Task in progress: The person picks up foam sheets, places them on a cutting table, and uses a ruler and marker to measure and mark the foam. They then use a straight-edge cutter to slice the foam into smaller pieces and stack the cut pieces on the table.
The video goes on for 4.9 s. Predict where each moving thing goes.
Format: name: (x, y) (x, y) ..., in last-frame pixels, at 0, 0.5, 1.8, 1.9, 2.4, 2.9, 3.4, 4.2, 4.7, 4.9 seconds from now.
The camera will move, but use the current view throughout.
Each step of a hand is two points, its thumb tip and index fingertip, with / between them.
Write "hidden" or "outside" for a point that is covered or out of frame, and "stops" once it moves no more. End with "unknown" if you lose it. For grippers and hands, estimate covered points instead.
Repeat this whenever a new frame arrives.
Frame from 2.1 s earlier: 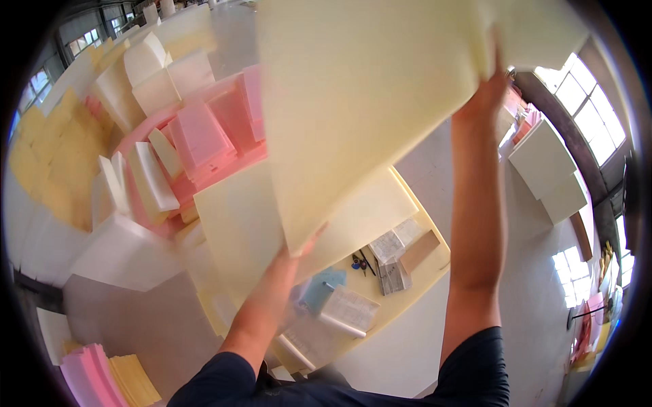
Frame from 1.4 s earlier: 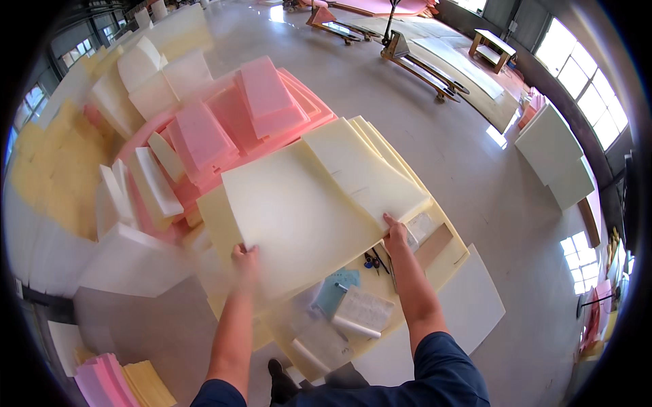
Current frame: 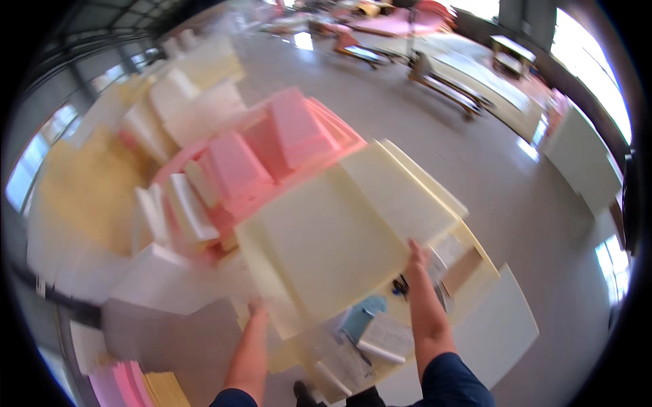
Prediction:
large cream foam sheet: (346, 229) (308, 262) hidden hidden hidden hidden hidden hidden hidden hidden
left hand: (264, 303)/(260, 301) (263, 383)/(263, 382) unknown
right hand: (405, 244)/(417, 249) (324, 330)/(329, 317) unknown

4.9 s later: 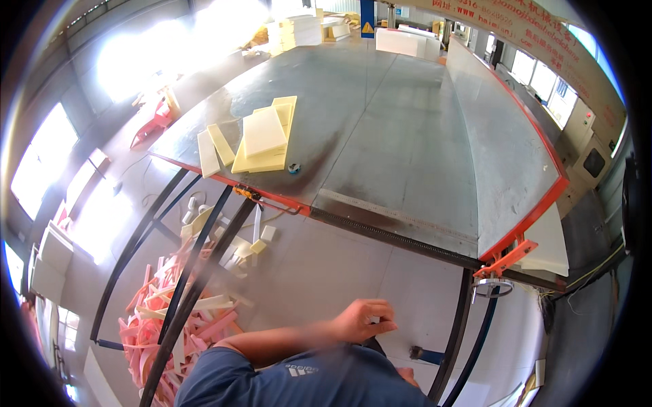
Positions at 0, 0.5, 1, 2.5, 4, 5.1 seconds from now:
left hand: (395, 328)/(391, 325) (405, 247)/(403, 245) (348, 197)/(347, 196) (427, 222)/(428, 216) (365, 86)/(360, 59) (262, 160)/(253, 165)
right hand: (395, 370)/(397, 373) (440, 296)/(439, 297) (404, 259)/(403, 260) (441, 296)/(440, 297) (394, 247)/(395, 249) (283, 180)/(285, 183)

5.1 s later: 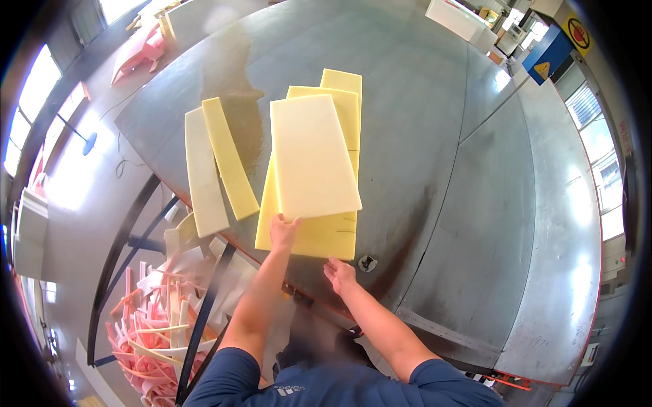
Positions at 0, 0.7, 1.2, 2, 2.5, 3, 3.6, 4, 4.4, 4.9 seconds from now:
narrow yellow foam strip: (228, 160) (228, 160) (228, 158) (450, 204) (459, 309) (442, 306) (431, 305) (427, 300) (427, 303) (438, 306)
left hand: (300, 220)/(280, 216) (285, 196)/(270, 197) (250, 204)/(236, 210) (373, 298)/(381, 287) (394, 276)/(391, 268) (370, 275)/(365, 272) (354, 268)/(351, 267) (351, 264)/(348, 262) (350, 264)/(346, 261) (360, 271)/(357, 268)
right hand: (331, 259)/(332, 260) (337, 241)/(342, 239) (337, 242)/(340, 242) (450, 257)/(431, 240) (463, 316)/(462, 315) (453, 320)/(447, 323) (440, 320)/(436, 321) (436, 318)/(433, 319) (442, 320)/(439, 323) (447, 318)/(460, 312)

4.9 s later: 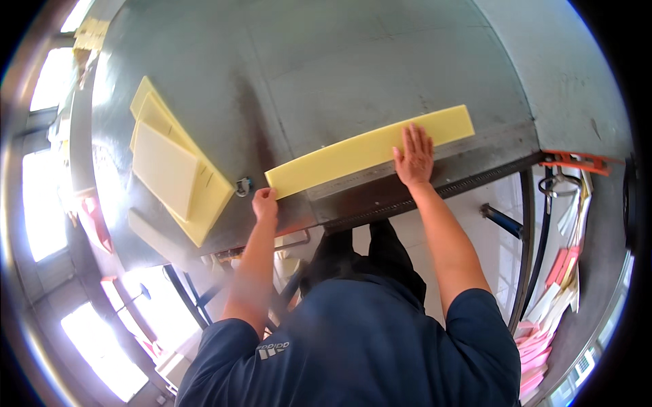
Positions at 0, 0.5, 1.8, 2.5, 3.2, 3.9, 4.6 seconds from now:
narrow yellow foam strip: (369, 149) (364, 152) (374, 146) (364, 149) (358, 161) (367, 175) (365, 157)
grey metal sliding cutting table: (275, 66) (275, 66) (270, 41) (278, 50) (262, 42) (244, 39) (260, 50)
left hand: (274, 190)/(271, 191) (281, 209)/(274, 194) (287, 194)/(278, 181) (286, 193)/(277, 179) (278, 204)/(270, 191) (291, 228)/(284, 218) (269, 224)/(263, 210)
right hand: (397, 149)/(407, 129) (396, 154)/(405, 132) (393, 151)/(404, 131) (395, 147)/(404, 129) (389, 158)/(400, 141) (390, 179)/(403, 160) (386, 181)/(398, 155)

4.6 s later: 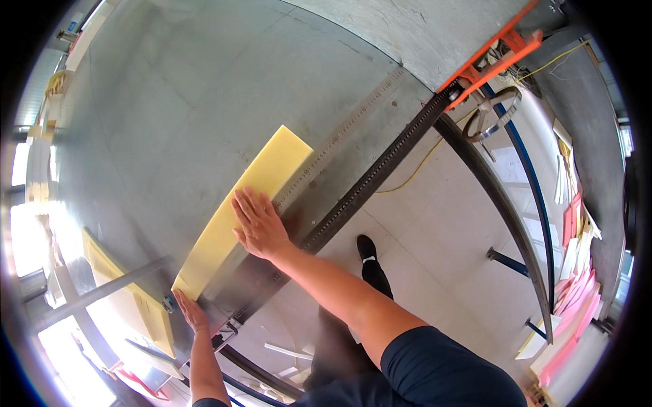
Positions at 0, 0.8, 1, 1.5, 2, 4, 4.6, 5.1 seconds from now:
narrow yellow foam strip: (234, 212) (234, 224) (232, 219) (245, 209) (242, 107) (284, 34) stops
small yellow foam offcut: hidden hidden (174, 314) outside hidden hidden hidden hidden
grey metal sliding cutting table: (163, 148) (125, 155) (94, 202) (156, 141) stops
left hand: (189, 300)/(178, 289) (191, 297)/(172, 291) (181, 321)/(159, 317) outside (200, 305)/(189, 301) (179, 288)/(169, 282) (167, 340)/(175, 338) (153, 341)/(156, 339)
right hand: (236, 228)/(237, 198) (241, 222)/(237, 190) (243, 219)/(237, 189) (256, 199)/(242, 174) (246, 97)/(253, 86) (331, 157)/(340, 159) (184, 303)/(180, 289) (185, 305)/(175, 296)

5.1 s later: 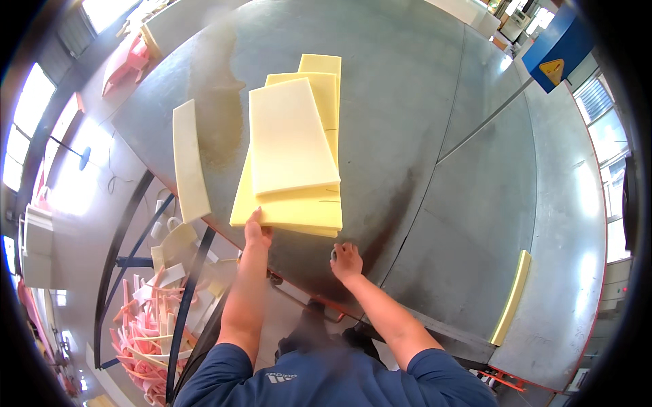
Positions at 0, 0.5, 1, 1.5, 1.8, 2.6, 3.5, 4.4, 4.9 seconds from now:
cream rectangular foam piece: (290, 137) (290, 137) (301, 132) (191, 147) (200, 163) stops
wide yellow foam sheet: (292, 163) (309, 157) (325, 162) (378, 191) (389, 202) (434, 254) (416, 316) (440, 304) (439, 299)
long yellow foam sheet: (322, 67) (313, 66) (307, 65) (320, 91) (328, 99) (359, 152) (435, 224) stops
left hand: (257, 208)/(260, 210) (308, 237)/(302, 243) (287, 157)/(283, 161) (202, 181)/(199, 184) (296, 233)/(285, 219) (359, 234)/(355, 236) (324, 313)/(324, 301) (376, 314)/(377, 309) (388, 312)/(383, 308)
right hand: (333, 262)/(337, 247) (341, 210)/(348, 206) (355, 202)/(364, 193) (459, 244)/(452, 231) (475, 253)/(466, 243) (493, 288)/(501, 284) (467, 333)/(473, 328) (442, 337)/(438, 338) (441, 338)/(438, 339)

